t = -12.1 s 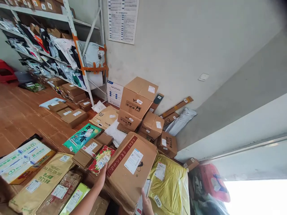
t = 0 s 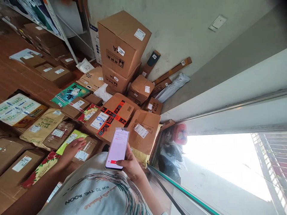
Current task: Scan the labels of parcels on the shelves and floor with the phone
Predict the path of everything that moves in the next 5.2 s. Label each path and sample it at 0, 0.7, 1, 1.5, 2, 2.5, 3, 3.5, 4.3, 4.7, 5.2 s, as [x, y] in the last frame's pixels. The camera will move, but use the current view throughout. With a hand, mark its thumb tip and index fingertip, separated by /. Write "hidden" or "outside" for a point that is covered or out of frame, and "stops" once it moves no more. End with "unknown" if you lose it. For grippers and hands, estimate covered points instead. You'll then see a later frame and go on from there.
right hand: [116, 165]/[120, 141] [115, 169]/[122, 139] [113, 171]/[121, 140] [111, 171]/[121, 141] [113, 166]/[123, 143] [113, 166]/[122, 145] [122, 157]/[125, 146] [117, 166]/[123, 145] stops

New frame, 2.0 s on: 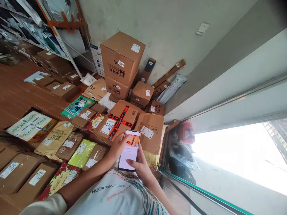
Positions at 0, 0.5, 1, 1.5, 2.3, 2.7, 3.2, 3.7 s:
left hand: [131, 135]/[132, 135] [129, 134]/[127, 140] [127, 147]/[132, 141] [125, 161]/[132, 142] [128, 154]/[133, 143] [127, 155]/[132, 143] [128, 158]/[133, 144] [128, 161]/[135, 147]
right hand: [127, 161]/[133, 142] [127, 161]/[132, 143] [134, 153]/[135, 144] [131, 161]/[134, 144] [131, 160]/[134, 144] [131, 161]/[134, 144] [130, 161]/[135, 143] [140, 144]/[135, 144]

